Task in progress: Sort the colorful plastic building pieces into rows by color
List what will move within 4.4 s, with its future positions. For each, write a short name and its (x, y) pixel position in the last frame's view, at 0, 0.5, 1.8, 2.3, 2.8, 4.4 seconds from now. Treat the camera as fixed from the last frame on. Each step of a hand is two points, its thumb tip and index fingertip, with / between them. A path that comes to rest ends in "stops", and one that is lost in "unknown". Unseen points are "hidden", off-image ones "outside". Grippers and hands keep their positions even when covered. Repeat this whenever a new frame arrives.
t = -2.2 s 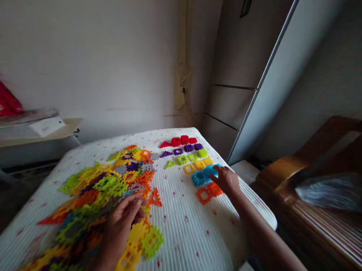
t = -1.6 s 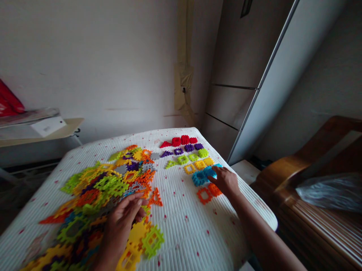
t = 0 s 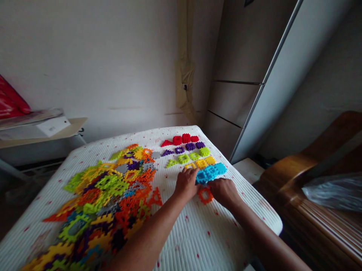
left hand: (200, 184)/(200, 170) (202, 184)/(199, 173) (43, 239)/(58, 229) (75, 221)/(72, 225) (75, 224)/(76, 221) (103, 245)/(121, 218)
right hand: (212, 185)/(211, 189) (212, 183)/(208, 185) (183, 211)/(184, 218) (182, 211)/(180, 216) (181, 211)/(179, 217) unknown

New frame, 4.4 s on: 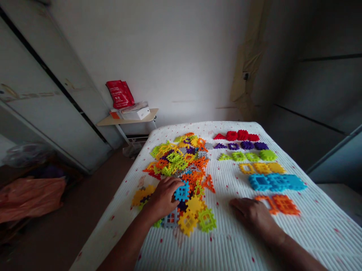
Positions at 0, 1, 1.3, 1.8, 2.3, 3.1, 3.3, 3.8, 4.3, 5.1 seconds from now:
blue square window piece: (182, 191) (220, 200) (221, 199) (221, 202) (226, 205) (222, 198) (215, 200) (213, 203) (212, 192) (233, 185)
left hand: (174, 199)/(185, 187) (210, 202)/(225, 187) (213, 203)/(222, 185) (216, 203)/(224, 187) (220, 206)/(228, 190) (216, 196)/(215, 194) (210, 192)/(209, 190) (212, 192)/(207, 184) (210, 189)/(209, 185) (208, 186)/(203, 176)

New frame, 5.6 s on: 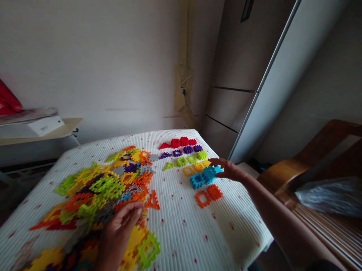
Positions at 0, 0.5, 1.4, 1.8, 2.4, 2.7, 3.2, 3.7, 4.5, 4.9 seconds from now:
blue square window piece: (210, 173) (210, 174) (197, 181) stops
gray square window piece: hidden hidden hidden hidden (107, 196) (114, 184) (137, 195) (143, 198) (196, 156) (187, 164)
left hand: (143, 209)/(141, 206) (143, 209)/(141, 207) (79, 223)/(86, 216) (107, 210)/(112, 208) (98, 201)/(100, 197) (106, 192)/(104, 191) (133, 201)/(131, 207) (141, 203)/(140, 209) (134, 205)/(137, 204) (156, 223)/(160, 201)
right hand: (216, 175)/(208, 162) (216, 175)/(206, 163) (157, 202)/(151, 204) (157, 201)/(156, 205) (158, 201)/(157, 205) (156, 201)/(154, 204) (150, 209)/(147, 189) (150, 209)/(145, 190) (197, 165)/(199, 151) (190, 172)/(191, 158)

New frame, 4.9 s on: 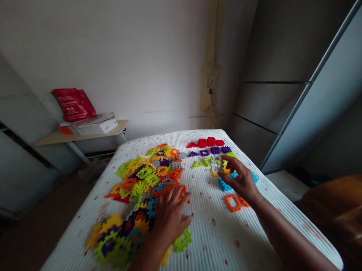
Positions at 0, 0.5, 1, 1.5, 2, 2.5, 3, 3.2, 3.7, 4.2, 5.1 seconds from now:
gray square window piece: (217, 163) (205, 175) (215, 167) (214, 168) (211, 172) (198, 184) (192, 205) (190, 214) (187, 213) (157, 211) (149, 214)
left hand: (188, 214)/(190, 195) (180, 207)/(184, 198) (184, 174)/(185, 167) (181, 163)/(184, 158) (177, 165)/(176, 159) (176, 165)/(173, 161) (188, 211)/(192, 198) (179, 217)/(185, 204) (168, 209)/(176, 203) (133, 197)/(140, 193) (131, 200)/(140, 193)
right hand: (221, 172)/(222, 158) (209, 183)/(209, 169) (216, 176)/(218, 162) (217, 176)/(218, 162) (213, 179)/(213, 166) (204, 191)/(199, 178) (199, 218)/(191, 196) (199, 227)/(190, 205) (196, 221)/(188, 205) (163, 223)/(160, 207) (171, 197)/(168, 197)

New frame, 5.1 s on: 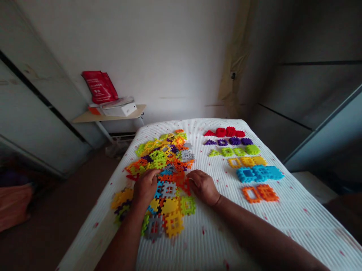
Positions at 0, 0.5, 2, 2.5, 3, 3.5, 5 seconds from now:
gray square window piece: (169, 190) (169, 190) (169, 190) (169, 190) (169, 189) (167, 187) (163, 174)
left hand: (154, 176)/(160, 171) (155, 175)/(161, 174) (155, 176)/(162, 173) (166, 185)/(166, 178) (168, 189)/(168, 184) (168, 184)/(166, 182) (160, 173)/(161, 170)
right hand: (190, 179)/(186, 178) (232, 192)/(226, 187) (217, 160)/(213, 153) (194, 186)/(192, 189) stops

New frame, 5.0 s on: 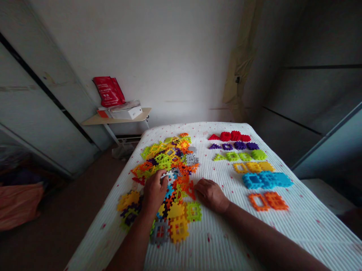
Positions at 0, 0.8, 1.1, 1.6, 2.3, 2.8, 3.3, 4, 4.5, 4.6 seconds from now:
gray solid toothed piece: (192, 149) (192, 149) (192, 149) (192, 149) (192, 149) (190, 149) (192, 149) (194, 147) (196, 141) (196, 142)
left hand: (166, 177)/(167, 173) (167, 178)/(171, 178) (168, 178)/(171, 178) (172, 181)/(171, 178) stops
right hand: (197, 190)/(197, 194) (197, 190)/(198, 194) (198, 190)/(196, 193) (203, 160)/(198, 155) (195, 158)/(190, 156) (192, 154)/(188, 153) (198, 153)/(194, 147) (198, 152)/(193, 144) (197, 142)/(197, 138) (196, 142)/(196, 139)

